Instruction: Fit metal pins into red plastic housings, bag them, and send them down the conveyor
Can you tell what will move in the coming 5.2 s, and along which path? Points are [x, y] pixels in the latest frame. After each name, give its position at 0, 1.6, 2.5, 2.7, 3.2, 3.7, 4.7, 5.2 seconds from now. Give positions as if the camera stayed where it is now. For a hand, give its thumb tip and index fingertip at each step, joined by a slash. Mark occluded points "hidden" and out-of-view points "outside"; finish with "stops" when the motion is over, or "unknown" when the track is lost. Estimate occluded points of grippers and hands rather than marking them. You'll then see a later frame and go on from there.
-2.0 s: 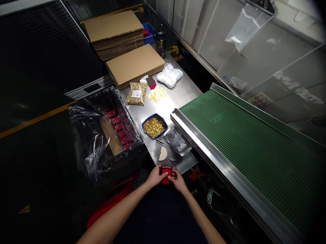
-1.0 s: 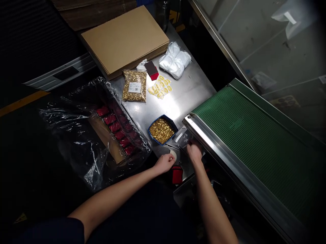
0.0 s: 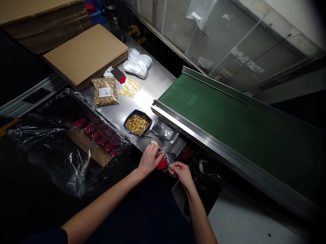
red plastic housing: [162, 163] [162, 160] [167, 178] [170, 179] [171, 179] [173, 180] [178, 173] [176, 172]
small clear plastic bag: [168, 160] [159, 160] [172, 172] [174, 171] [176, 175] [177, 176] [177, 170] [175, 171]
left hand: [165, 156]/[165, 152] [153, 154]/[152, 155] [172, 167]/[168, 169] [173, 170]/[170, 172] [175, 172]/[173, 171] [177, 178]/[176, 174] [176, 171]/[173, 172] [179, 180]/[177, 183]
right hand: [169, 164]/[170, 168] [159, 168]/[166, 162] [177, 185]/[172, 174] [176, 190]/[177, 176] [171, 188]/[179, 180] [172, 189]/[180, 183] [177, 178]/[182, 180] [173, 183]/[181, 176]

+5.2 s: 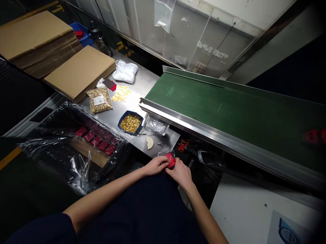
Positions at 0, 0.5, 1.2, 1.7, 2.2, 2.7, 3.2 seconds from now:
red plastic housing: [170, 161] [167, 170] [166, 168] [162, 162] [162, 150] [163, 154] [165, 170]
small clear plastic bag: [168, 159] [167, 169] [167, 168] [164, 162] [161, 150] [162, 154] [165, 171]
left hand: [170, 164]/[169, 168] [169, 171]/[169, 170] [165, 171]/[169, 162] [164, 162]/[164, 160] [161, 152]/[161, 153] [162, 151]/[163, 151] [163, 168]/[163, 164]
right hand: [167, 169]/[174, 163] [166, 172]/[170, 170] [173, 169]/[172, 170] [169, 158]/[170, 161] [160, 158]/[161, 163] [160, 162]/[159, 165] [168, 160]/[164, 159]

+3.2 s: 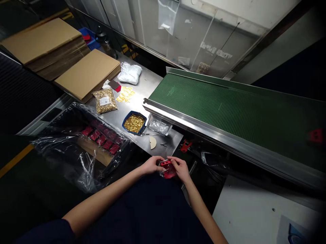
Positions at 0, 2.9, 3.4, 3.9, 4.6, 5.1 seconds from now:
red plastic housing: [168, 169] [107, 160] hidden hidden hidden hidden
small clear plastic bag: [168, 170] [107, 160] hidden hidden hidden hidden
red plastic housing: [316, 136] [316, 136] [316, 136] [316, 132] [308, 129] [302, 126]
left hand: [166, 167]/[166, 164] [110, 160]/[111, 158] unknown
right hand: [171, 159]/[166, 158] [135, 162]/[137, 164] outside outside/[324, 137] unknown

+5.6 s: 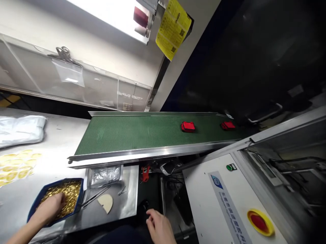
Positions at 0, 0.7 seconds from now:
right hand: [151, 222]/[146, 215] [128, 220]/[124, 219]

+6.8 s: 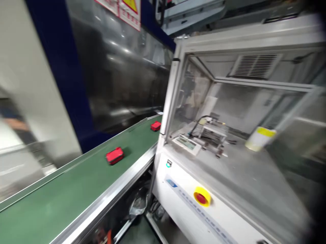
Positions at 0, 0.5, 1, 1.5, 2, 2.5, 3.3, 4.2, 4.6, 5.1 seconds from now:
red plastic housing: [115, 156] [108, 159] outside hidden hidden hidden hidden hidden hidden hidden
right hand: [178, 224]/[178, 218] [108, 162]/[108, 154] outside outside outside unknown

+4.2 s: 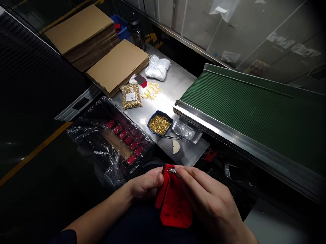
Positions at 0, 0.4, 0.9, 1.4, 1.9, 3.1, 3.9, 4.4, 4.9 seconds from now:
red plastic housing: [174, 197] [174, 198] [174, 181] [174, 182] [174, 183] [174, 192] [178, 194] stops
small metal clipper: [173, 171] [175, 175] [173, 188] [170, 188] [170, 187] [168, 184] [173, 180] stops
left hand: [163, 176]/[185, 171] [164, 178]/[186, 170] [166, 199]/[175, 158] [167, 208]/[174, 161] [168, 209]/[174, 161] [167, 202]/[180, 163] [171, 196]/[184, 162] [173, 195]/[186, 163] [173, 195]/[186, 164]
right hand: [188, 186]/[175, 170] [190, 187]/[179, 172] [179, 198]/[174, 186] [175, 197]/[167, 190] [175, 196]/[167, 191] [179, 195]/[168, 186] [185, 192]/[174, 181] stops

